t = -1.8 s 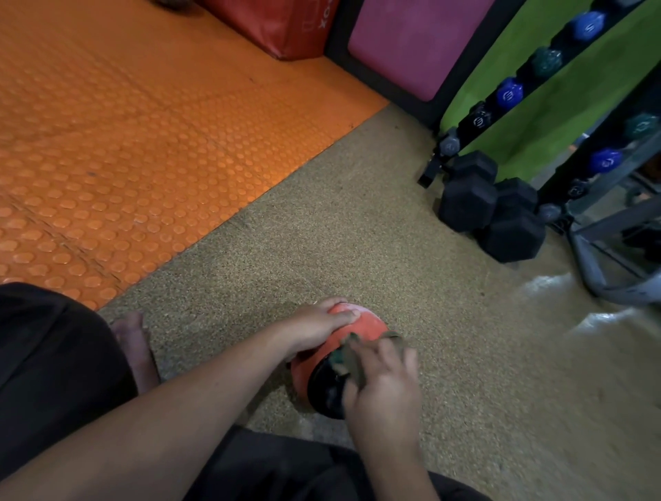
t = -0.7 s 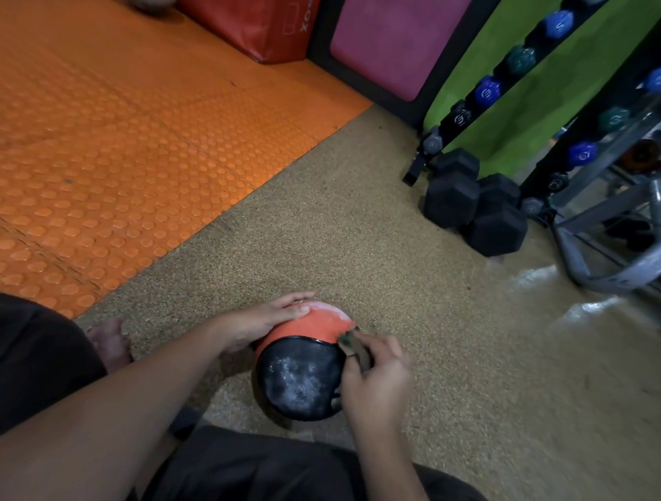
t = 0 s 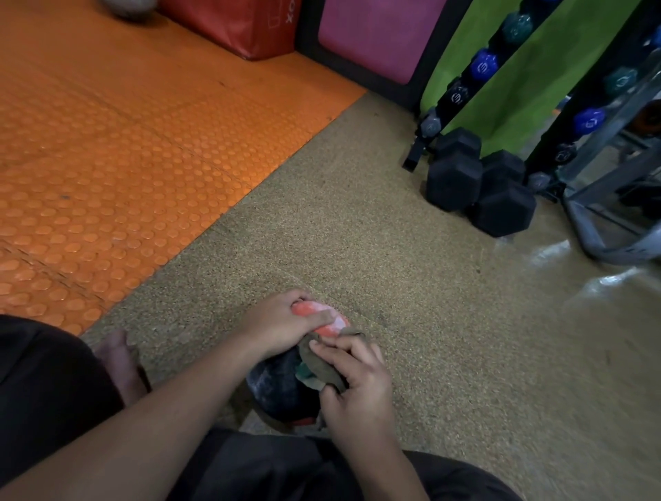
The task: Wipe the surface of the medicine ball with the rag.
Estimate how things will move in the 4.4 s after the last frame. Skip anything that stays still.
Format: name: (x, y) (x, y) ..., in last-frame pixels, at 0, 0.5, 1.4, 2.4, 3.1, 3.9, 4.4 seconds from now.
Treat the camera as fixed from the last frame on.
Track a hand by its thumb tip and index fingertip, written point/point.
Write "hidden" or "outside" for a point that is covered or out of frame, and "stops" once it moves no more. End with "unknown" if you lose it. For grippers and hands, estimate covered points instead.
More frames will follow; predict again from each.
orange and black medicine ball: (301, 363) (285, 354) (254, 352) (286, 349) (273, 357) (263, 354) (251, 341)
olive green rag: (320, 367) (333, 354) (278, 357) (336, 340) (325, 341) (304, 338) (324, 349)
left hand: (334, 312)/(317, 297) (304, 293)/(300, 293) (297, 275)/(283, 313) (299, 307)/(295, 313) (308, 302)/(302, 294) (282, 292)/(288, 290) (255, 288)/(259, 307)
right hand: (335, 380)/(314, 337) (330, 368)/(327, 333) (292, 369)/(279, 332) (338, 342)/(329, 319) (326, 332)/(318, 315) (314, 343)/(299, 310) (317, 342)/(311, 333)

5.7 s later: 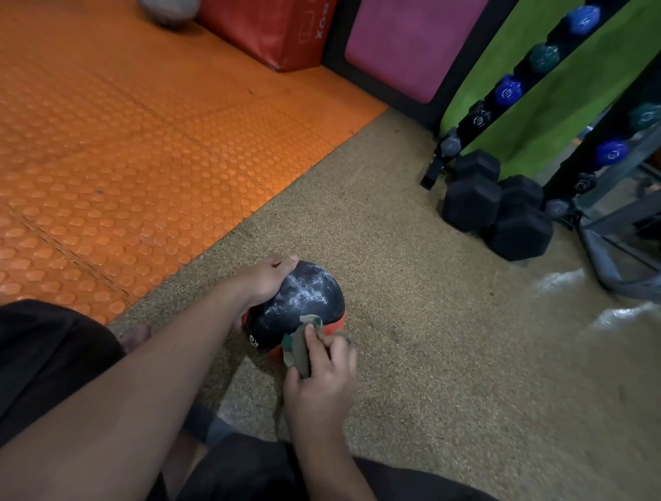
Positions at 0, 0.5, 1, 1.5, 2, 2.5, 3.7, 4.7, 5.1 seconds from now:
orange and black medicine ball: (294, 310) (292, 308) (293, 308) (290, 319) (287, 320) (321, 355) (312, 345) (290, 346) (287, 336)
olive green rag: (299, 346) (307, 338) (296, 343) (338, 357) (341, 361) (388, 403) (379, 381) (367, 370) (365, 351)
left hand: (296, 251)/(276, 254) (291, 250)/(280, 258) (291, 250)/(280, 258) (296, 260)/(295, 261) (262, 235)/(266, 281) (282, 264)/(294, 301) (322, 287)/(322, 289) (322, 284)/(298, 285) (312, 285)/(311, 279)
right hand: (303, 363)/(310, 326) (314, 358)/(311, 320) (308, 361)/(299, 324) (347, 334)/(351, 325) (338, 339)/(334, 334) (375, 370)/(377, 389) (373, 378)/(367, 377) (356, 365)/(357, 351) (357, 334)/(364, 329)

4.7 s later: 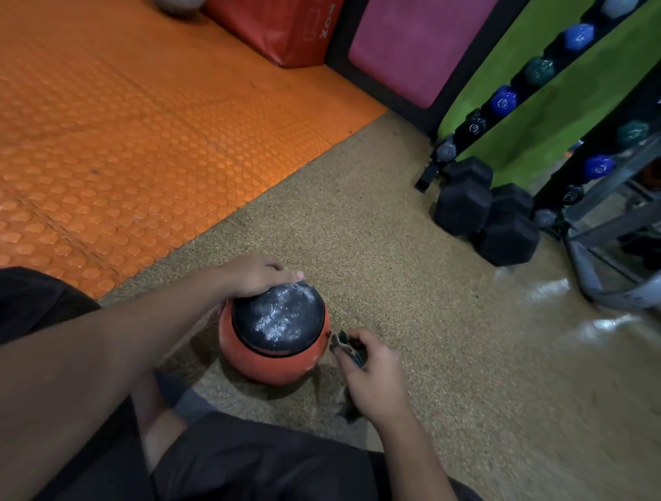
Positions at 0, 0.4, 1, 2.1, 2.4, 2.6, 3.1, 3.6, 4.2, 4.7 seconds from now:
orange and black medicine ball: (275, 331) (272, 320) (274, 317) (275, 324) stops
olive green rag: (348, 356) (347, 338) (274, 339) (313, 344) (312, 340) (312, 339) (315, 326) (318, 319) (292, 347) (311, 359)
left hand: (310, 272)/(286, 273) (299, 272)/(300, 268) (295, 268)/(301, 263) (310, 278)/(309, 274) (305, 271)/(305, 270) (307, 277)/(305, 272) (308, 275)/(303, 272) (304, 272)/(301, 270) (309, 277)/(304, 272) (310, 280)/(306, 276)
right hand: (337, 351)/(339, 338) (341, 321)/(347, 317) (285, 352)/(282, 319) (315, 334)/(316, 323) (316, 326)/(316, 322) (312, 322)/(317, 311) (318, 323)/(322, 306) (326, 313)/(328, 297) (294, 357)/(294, 331) (309, 353)/(308, 342)

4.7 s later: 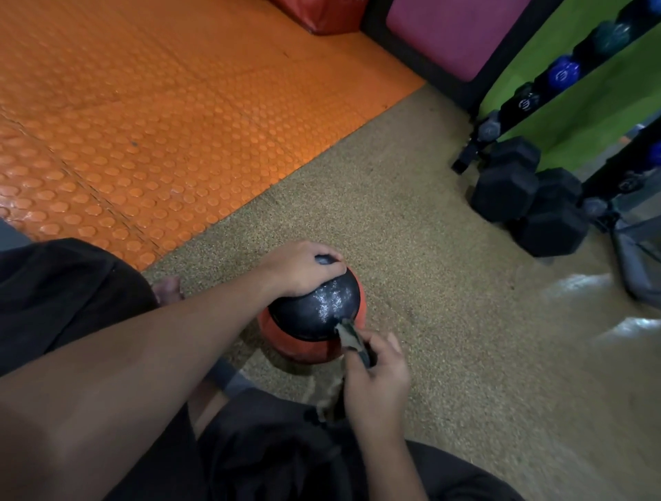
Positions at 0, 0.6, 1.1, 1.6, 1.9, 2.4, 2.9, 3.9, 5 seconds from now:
orange and black medicine ball: (312, 309) (321, 310) (323, 306) (322, 308) (321, 311) (323, 309) (323, 308) (325, 316) (324, 307)
olive green rag: (350, 346) (416, 320) (344, 339) (342, 333) (363, 323) (350, 338) (355, 333) (379, 302) (349, 319)
right hand: (348, 339)/(348, 328) (418, 315)/(421, 305) (344, 336)/(353, 314) (344, 340)/(352, 311) (363, 315)/(370, 306) (348, 339)/(354, 323) (354, 326)/(358, 314) (391, 293)/(393, 294) (348, 322)/(365, 299)

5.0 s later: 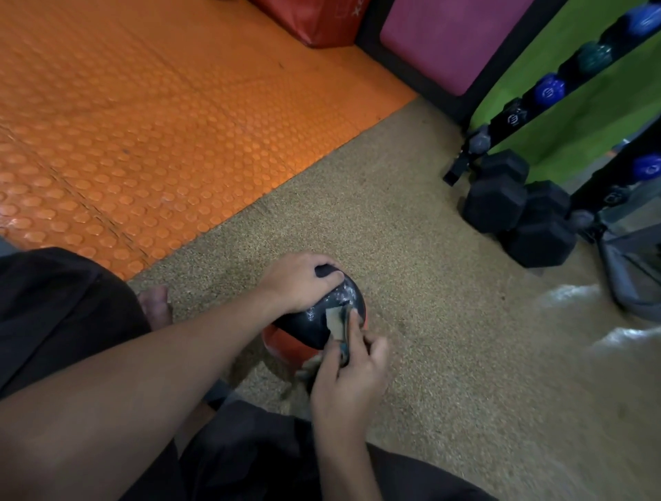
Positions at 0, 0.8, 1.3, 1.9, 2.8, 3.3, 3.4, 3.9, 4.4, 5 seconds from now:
orange and black medicine ball: (314, 318) (312, 321) (312, 321) (315, 324) (315, 327) (315, 326) (315, 326) (313, 324) (315, 333) (319, 329)
olive green rag: (338, 331) (349, 307) (348, 335) (367, 334) (360, 342) (362, 311) (350, 334) (337, 313) (343, 331) (359, 333)
left hand: (343, 272)/(341, 269) (345, 274)/(344, 270) (344, 276)/(343, 271) (348, 280)/(347, 274) (349, 283)/(348, 277) (349, 280)/(347, 273) (348, 278)/(347, 274) (338, 279)/(344, 274) (347, 282)/(350, 280) (345, 280)/(348, 279)
right hand: (337, 334)/(354, 310) (338, 314)/(372, 290) (348, 329)/(372, 308) (375, 325)/(368, 314) (374, 319)/(375, 315) (368, 310)/(375, 293) (356, 334)/(372, 308) (340, 322)/(351, 301) (366, 315)/(380, 288) (383, 322)/(367, 314)

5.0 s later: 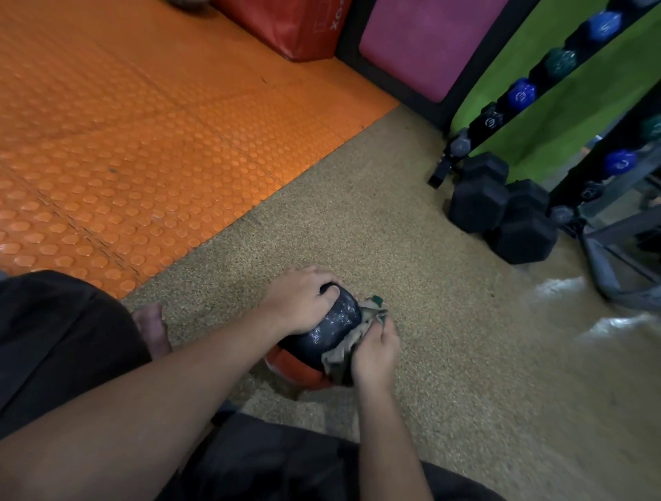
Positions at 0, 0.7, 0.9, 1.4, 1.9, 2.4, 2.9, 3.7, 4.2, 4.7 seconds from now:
olive green rag: (353, 337) (342, 347) (362, 339) (343, 336) (332, 354) (354, 338) (346, 351) (318, 359) (337, 357) (343, 349)
left hand: (337, 285)/(340, 285) (329, 278)/(337, 281) (336, 284)/(340, 284) (331, 279)/(337, 282) (328, 281)/(338, 283) (332, 282)/(339, 283) (333, 284)/(342, 285) (337, 292)/(352, 295) (348, 301)/(354, 301) (346, 297)/(351, 301)
right hand: (377, 325)/(361, 317) (341, 356)/(360, 319) (370, 337)/(376, 313) (351, 341)/(354, 303) (338, 365)/(331, 324) (364, 344)/(362, 313) (352, 353)/(351, 316) (327, 378)/(319, 336) (349, 357)/(354, 321) (347, 351)/(356, 321)

